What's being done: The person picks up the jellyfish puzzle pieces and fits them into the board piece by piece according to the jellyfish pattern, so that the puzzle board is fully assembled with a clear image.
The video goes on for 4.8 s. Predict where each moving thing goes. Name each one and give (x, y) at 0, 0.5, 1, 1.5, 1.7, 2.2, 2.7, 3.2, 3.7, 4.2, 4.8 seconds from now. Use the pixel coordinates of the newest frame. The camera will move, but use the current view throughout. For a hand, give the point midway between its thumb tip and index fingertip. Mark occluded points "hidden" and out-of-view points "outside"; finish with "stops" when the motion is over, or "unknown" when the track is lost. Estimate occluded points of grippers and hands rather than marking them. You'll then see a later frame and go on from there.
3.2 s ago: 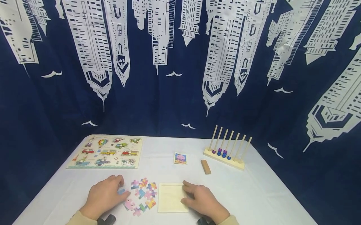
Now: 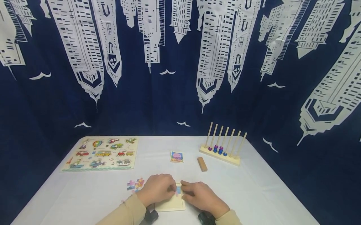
pink jellyfish face puzzle piece: (126, 205) (126, 205) (126, 205) (126, 205) (126, 205) (126, 205) (126, 205) (126, 204) (125, 203) (123, 201) (125, 196)
left hand: (178, 192) (179, 190) (180, 190) (154, 178) (134, 179) (124, 183) (128, 189) (132, 203) (129, 204) (128, 202) (132, 195)

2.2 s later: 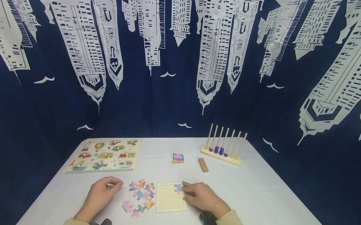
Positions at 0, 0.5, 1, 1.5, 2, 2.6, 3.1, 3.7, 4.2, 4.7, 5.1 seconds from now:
pink jellyfish face puzzle piece: (127, 206) (127, 206) (128, 204) (127, 204) (125, 201) (127, 196) (127, 197) (132, 194) (151, 190) (173, 188) (174, 187)
left hand: (126, 183) (130, 189) (134, 203) (131, 204) (130, 202) (134, 195) (133, 194) (136, 191) (155, 185) (174, 186) (174, 186)

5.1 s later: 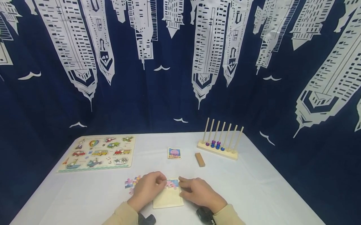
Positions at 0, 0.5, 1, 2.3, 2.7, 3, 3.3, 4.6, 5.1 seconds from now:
left hand: (170, 182) (173, 184) (174, 186) (125, 165) (128, 180) (133, 187) stops

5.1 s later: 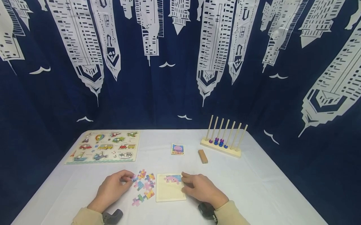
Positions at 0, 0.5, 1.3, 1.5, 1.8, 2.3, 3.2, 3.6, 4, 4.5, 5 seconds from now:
left hand: (136, 180) (136, 178) (138, 178) (136, 177) (145, 181) (145, 182) (146, 187) (145, 188) (144, 190) (144, 184) (147, 180)

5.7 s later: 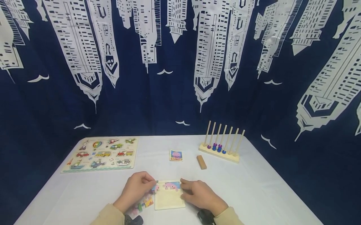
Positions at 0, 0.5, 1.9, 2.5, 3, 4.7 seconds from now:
left hand: (160, 183) (165, 183) (168, 186) (168, 188) (149, 169) (134, 182)

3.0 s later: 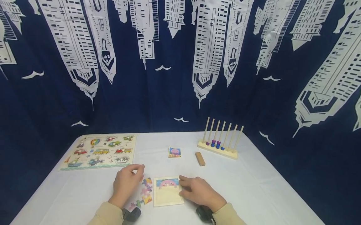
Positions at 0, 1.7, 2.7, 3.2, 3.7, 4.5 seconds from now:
left hand: (148, 166) (132, 180) stops

